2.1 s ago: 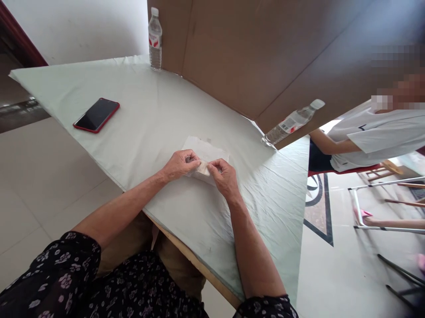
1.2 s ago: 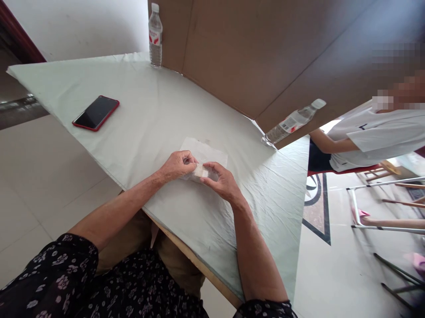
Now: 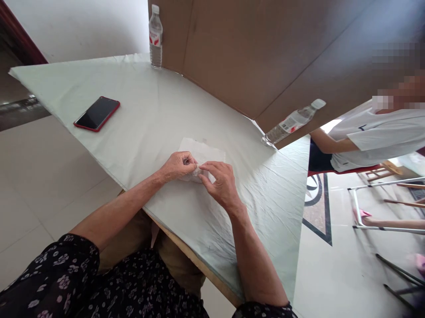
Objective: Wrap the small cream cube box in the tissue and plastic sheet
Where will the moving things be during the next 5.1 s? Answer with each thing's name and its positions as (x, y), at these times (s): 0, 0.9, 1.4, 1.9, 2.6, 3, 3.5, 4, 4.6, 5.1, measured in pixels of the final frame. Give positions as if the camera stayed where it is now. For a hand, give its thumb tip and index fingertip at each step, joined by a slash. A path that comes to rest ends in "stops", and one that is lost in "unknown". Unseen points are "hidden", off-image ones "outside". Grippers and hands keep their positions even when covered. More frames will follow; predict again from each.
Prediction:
small cream cube box: (199, 173) (190, 172) hidden hidden hidden hidden (204, 173) (208, 178) hidden hidden
translucent white wrapping sheet: (203, 156) (199, 157) (204, 157) (206, 157) (208, 157) (211, 158) (213, 166) (214, 166) (213, 164) (210, 161)
left hand: (196, 166)/(193, 167) (181, 167)/(175, 160) (188, 165)/(183, 164) (190, 165)/(185, 161) (193, 161)/(190, 161) (198, 166)/(197, 167) (198, 171)/(202, 170) (202, 175)/(206, 174) (203, 176)/(205, 176) (204, 177)/(207, 166)
right hand: (202, 174)/(199, 170) (199, 174)/(194, 170) (197, 175)/(193, 174) (199, 174)/(193, 172) (198, 175)/(192, 173) (210, 177)/(201, 175) (229, 171)/(228, 169) (215, 175)/(225, 163) (211, 170)/(224, 157) (208, 182)/(212, 160)

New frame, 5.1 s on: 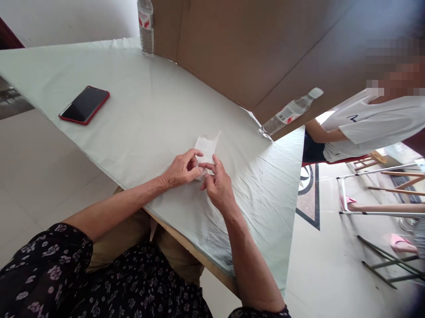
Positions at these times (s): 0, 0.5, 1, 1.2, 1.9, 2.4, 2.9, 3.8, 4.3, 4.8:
translucent white wrapping sheet: (207, 154) (206, 155) (204, 153) (205, 154) (206, 155) (202, 161) (199, 175) stops
left hand: (200, 170)/(203, 159) (199, 168)/(203, 161) (199, 169)/(209, 161) (200, 170)/(207, 165) (199, 171)/(209, 165) (199, 167)/(197, 147) (194, 170)/(195, 166) (199, 166)/(194, 171) (200, 169)/(204, 163) (198, 171)/(202, 166)
right hand: (205, 175)/(209, 153) (217, 159)/(222, 149) (208, 156)/(211, 145) (213, 153)/(217, 146) (205, 144)/(207, 148) (205, 150)/(201, 150) (199, 181)/(196, 167) (197, 180)/(210, 157) (201, 175)/(211, 154) (209, 168)/(210, 156)

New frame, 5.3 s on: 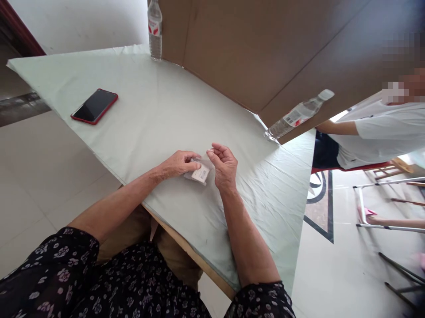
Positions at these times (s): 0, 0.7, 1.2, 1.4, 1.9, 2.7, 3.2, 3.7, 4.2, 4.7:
small cream cube box: (201, 174) (198, 164) (198, 162) (198, 162) (198, 162) (200, 176) (204, 177) (209, 178) (205, 176) (203, 172)
translucent white wrapping sheet: (199, 172) (196, 165) (196, 165) (198, 163) (198, 163) (202, 174) (211, 168) (209, 162) stops
left hand: (200, 168)/(204, 164) (196, 154)/(197, 158) (189, 157)/(192, 144) (191, 169)/(197, 145) (190, 170)/(199, 146) (203, 181)/(209, 153) (202, 172)/(204, 167) (201, 162)/(202, 158) (199, 157)/(197, 158) (196, 160)/(194, 158)
right hand: (208, 151)/(212, 145) (208, 159)/(205, 155) (210, 161)/(215, 146) (194, 172)/(206, 146) (201, 164)/(203, 152) (230, 147)/(225, 150) (241, 149)/(230, 149) (225, 155)/(233, 148) (220, 160)/(216, 158) (217, 158)/(212, 159)

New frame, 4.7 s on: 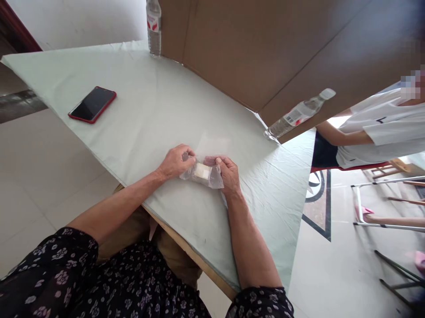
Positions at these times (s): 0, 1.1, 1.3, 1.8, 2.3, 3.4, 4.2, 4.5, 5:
small cream cube box: (203, 172) (206, 166) (208, 164) (208, 165) (255, 182) (255, 182) (255, 182) (255, 182) (250, 180)
translucent white wrapping sheet: (207, 163) (212, 157) (213, 153) (209, 156) (204, 169) (205, 165) stops
left hand: (195, 159)/(193, 158) (186, 151)/(186, 140) (183, 149)/(185, 141) (193, 157)/(195, 142) (194, 167)/(201, 165) (190, 176)/(201, 159) (191, 182)/(202, 160) (194, 170)/(194, 162) (192, 173)/(197, 157)
right hand: (216, 157)/(212, 159) (234, 154)/(232, 156) (236, 153)/(234, 155) (228, 151)/(222, 152) (218, 166)/(217, 164) (205, 185)/(207, 161) (213, 179)/(214, 162) (214, 182)/(212, 165) (249, 181)/(252, 170)

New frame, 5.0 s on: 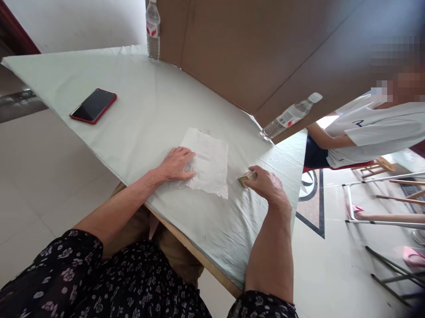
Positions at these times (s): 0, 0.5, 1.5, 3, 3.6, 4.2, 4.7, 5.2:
small cream cube box: (247, 178) (205, 165) (205, 162) (207, 163) (206, 163) (206, 163) (204, 164) (201, 167)
left hand: (192, 172)/(196, 157) (193, 173)/(198, 152) (193, 173)/(198, 153) (200, 165)/(201, 157) (199, 166)/(200, 160) (197, 168)/(198, 167) (197, 167)/(194, 168) (195, 164)/(191, 167)
right hand: (247, 179)/(249, 170) (212, 172)/(201, 156) (208, 170)/(201, 154) (208, 188)/(207, 184) (203, 190)/(201, 187) (212, 169)/(209, 169) (212, 163)/(205, 160) (213, 162)/(205, 167)

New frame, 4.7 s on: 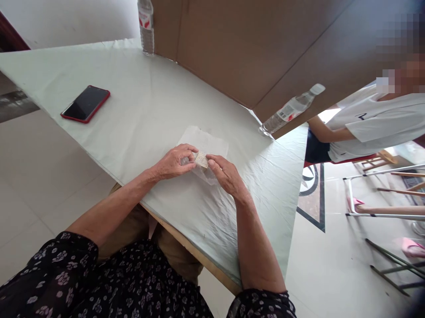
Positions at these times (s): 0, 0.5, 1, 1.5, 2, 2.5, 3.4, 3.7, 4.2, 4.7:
small cream cube box: (201, 162) (198, 165) (199, 162) (200, 163) (200, 163) (198, 167) (195, 167) (193, 164) stops
left hand: (194, 164)/(191, 166) (192, 162)/(188, 165) (190, 165)/(186, 167) (194, 156)/(188, 158) (195, 157)/(191, 157) (193, 161)/(189, 161) (193, 162)/(191, 159) (185, 155)/(186, 151) (181, 150)/(176, 150) (183, 157)/(171, 157)
right hand: (209, 161)/(203, 157) (211, 160)/(202, 165) (200, 169)/(199, 159) (203, 171)/(204, 162) (206, 164)/(208, 167) (205, 165)/(208, 168) (201, 169)/(197, 169) (200, 171)/(195, 169) stops

